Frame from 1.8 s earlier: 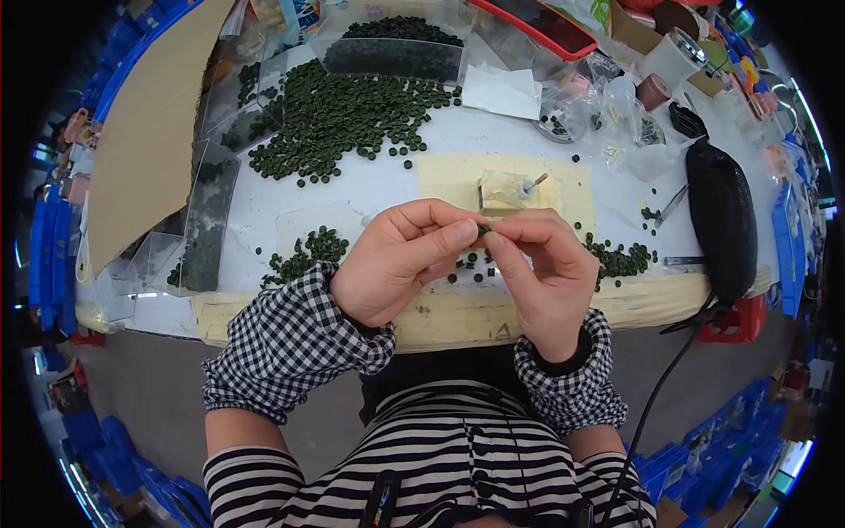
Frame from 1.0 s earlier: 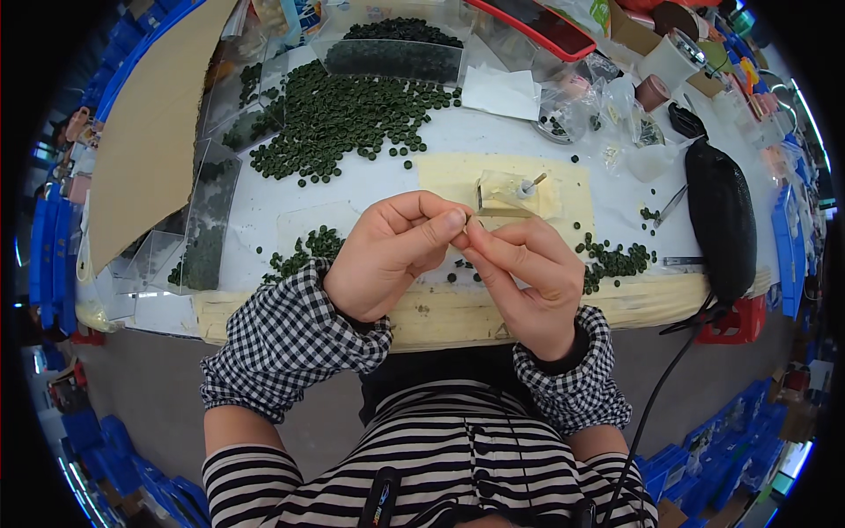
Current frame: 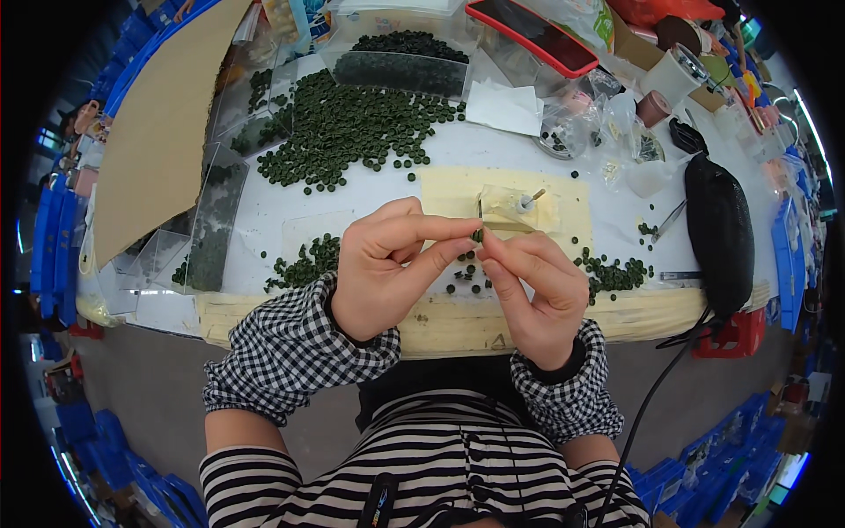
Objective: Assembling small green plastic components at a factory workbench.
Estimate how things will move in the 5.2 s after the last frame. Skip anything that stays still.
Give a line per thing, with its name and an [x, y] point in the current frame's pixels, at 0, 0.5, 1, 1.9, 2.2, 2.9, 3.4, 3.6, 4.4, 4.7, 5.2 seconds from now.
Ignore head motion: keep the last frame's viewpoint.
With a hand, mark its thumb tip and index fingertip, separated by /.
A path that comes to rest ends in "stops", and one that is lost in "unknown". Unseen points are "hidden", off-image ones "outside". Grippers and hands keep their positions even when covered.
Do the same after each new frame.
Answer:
small green plastic component: [478, 236] [476, 239] [477, 240] [480, 234] [478, 232] [480, 239] [443, 262] hidden hidden hidden hidden
left hand: [458, 252]/[468, 224] [456, 253]/[467, 227] [459, 257]/[470, 232] [462, 248]/[469, 223] [464, 248]/[470, 223] [464, 254]/[472, 231] [432, 267]/[429, 256] [439, 248]/[442, 237] [444, 165]/[479, 166] [432, 167]/[452, 167] [451, 194]/[482, 186]
right hand: [485, 265]/[486, 233] [483, 269]/[482, 237] [482, 271]/[484, 238] [606, 513]/outside [612, 508]/outside [611, 405]/[537, 411] [532, 254]/[536, 253] [533, 256]/[534, 255] [544, 198]/[550, 194] [544, 205]/[551, 203] [566, 206]/[569, 199]

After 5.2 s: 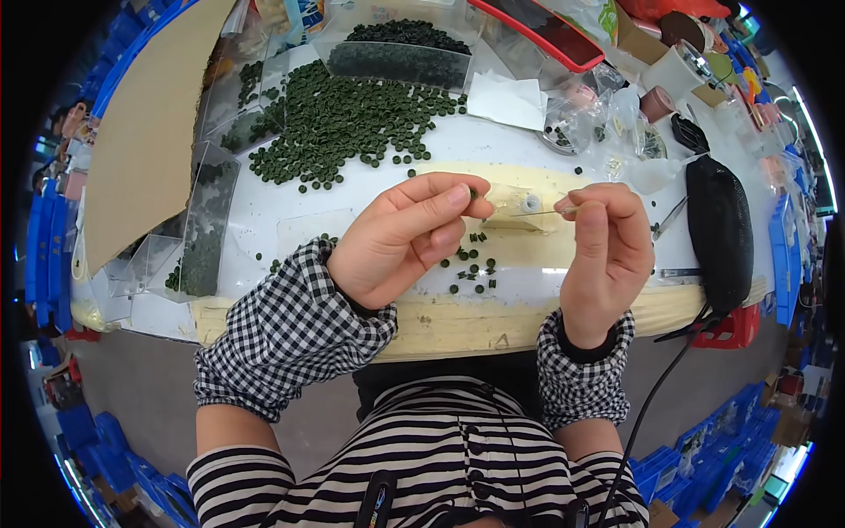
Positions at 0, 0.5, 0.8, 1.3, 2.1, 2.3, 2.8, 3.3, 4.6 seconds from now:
thin needle applicator with tan handle: [544, 213] [549, 221] [548, 224] [537, 222] [540, 192] stops
small green plastic component: [473, 194] [486, 227] [488, 224] [488, 228] [477, 211] [481, 208] [477, 213] [482, 217] [494, 231]
left hand: [453, 192]/[484, 183] [467, 227]/[484, 217] [467, 215]/[493, 215] [468, 221]/[493, 221] [457, 207]/[479, 204] [461, 207]/[484, 199] [460, 215]/[481, 202] [463, 217]/[485, 206] [479, 241]/[487, 224]
right hand: [573, 207]/[575, 199] [589, 215]/[576, 202] [584, 217]/[571, 207] [560, 215]/[552, 205] [548, 195]/[560, 186] [601, 214]/[610, 204] [616, 243]/[620, 241] [611, 240]/[613, 230] [503, 246]/[505, 229]

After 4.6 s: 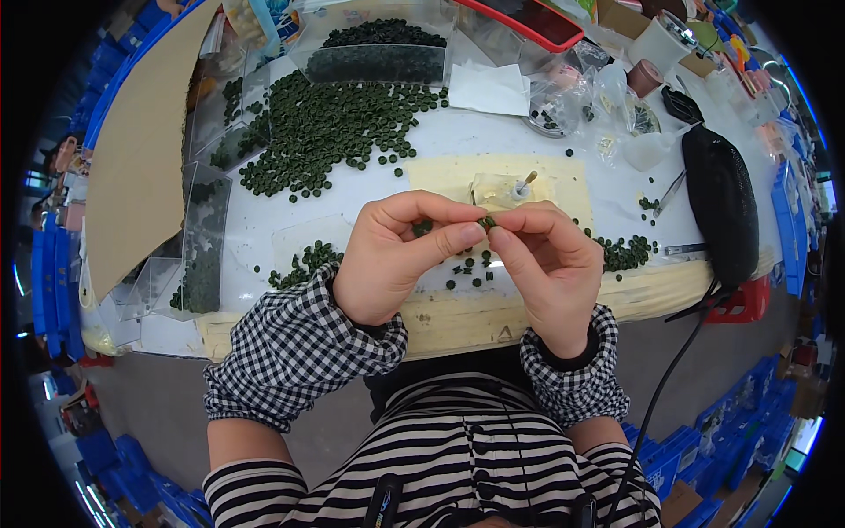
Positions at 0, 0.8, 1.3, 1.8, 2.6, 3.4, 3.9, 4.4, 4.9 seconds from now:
left hand: [470, 235]/[477, 217] [469, 223]/[471, 200] stops

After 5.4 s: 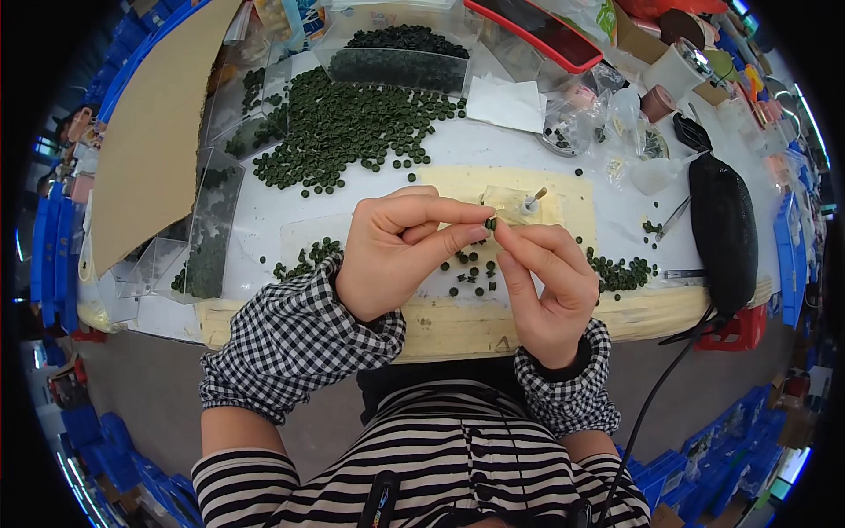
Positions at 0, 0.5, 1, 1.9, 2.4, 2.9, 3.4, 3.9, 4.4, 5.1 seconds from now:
thin needle applicator with tan handle: [539, 195] [539, 195] [539, 195] [539, 194] [545, 215] [528, 220] [530, 219] [523, 220] [519, 219] [537, 194]
small green plastic component: hidden hidden hidden hidden hidden [479, 208] [486, 222] [485, 226] [485, 223] [480, 219]
left hand: [473, 240]/[483, 212] [471, 240]/[485, 214] [475, 247]/[486, 225] [417, 173]/[455, 194] [450, 194]/[476, 199] [455, 206]/[482, 197] [469, 220]/[492, 210] [470, 222]/[498, 227] [468, 219]/[491, 234] [463, 216]/[481, 209]
right hand: [500, 257]/[500, 224] [500, 257]/[496, 227] [523, 246]/[528, 213] [546, 205]/[551, 193] [570, 217]/[576, 197] [552, 219]/[555, 202] [560, 214]/[548, 201] [549, 214]/[537, 205] [541, 215]/[532, 206] [555, 201]/[567, 175]

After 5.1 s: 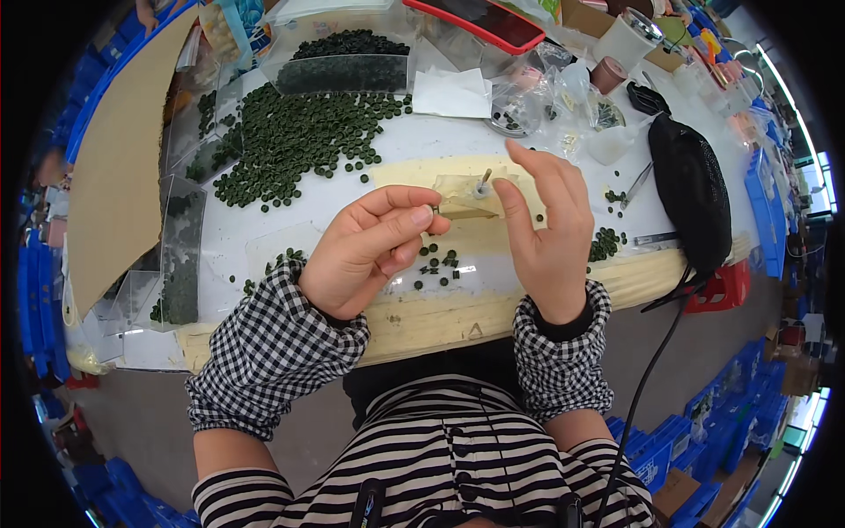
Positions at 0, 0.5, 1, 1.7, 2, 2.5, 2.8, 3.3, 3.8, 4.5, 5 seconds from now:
small green plastic component: [434, 210] [428, 203] [430, 205] [448, 221] [448, 219] [441, 215] [438, 211] [439, 216] stops
left hand: [417, 209]/[435, 199] [409, 202]/[428, 194] [409, 199]/[431, 195] [429, 230]/[440, 217] [429, 232]/[434, 217] [424, 226]/[430, 214] [420, 220]/[428, 205] [421, 222]/[432, 211] [425, 226]/[436, 208] stops
right hand: [509, 182]/[517, 154] [563, 233]/[568, 227] [553, 217]/[558, 211] [461, 223]/[462, 215] [461, 227]/[459, 216] [456, 233]/[455, 216] [453, 240]/[449, 208] [456, 243]/[448, 214] stops

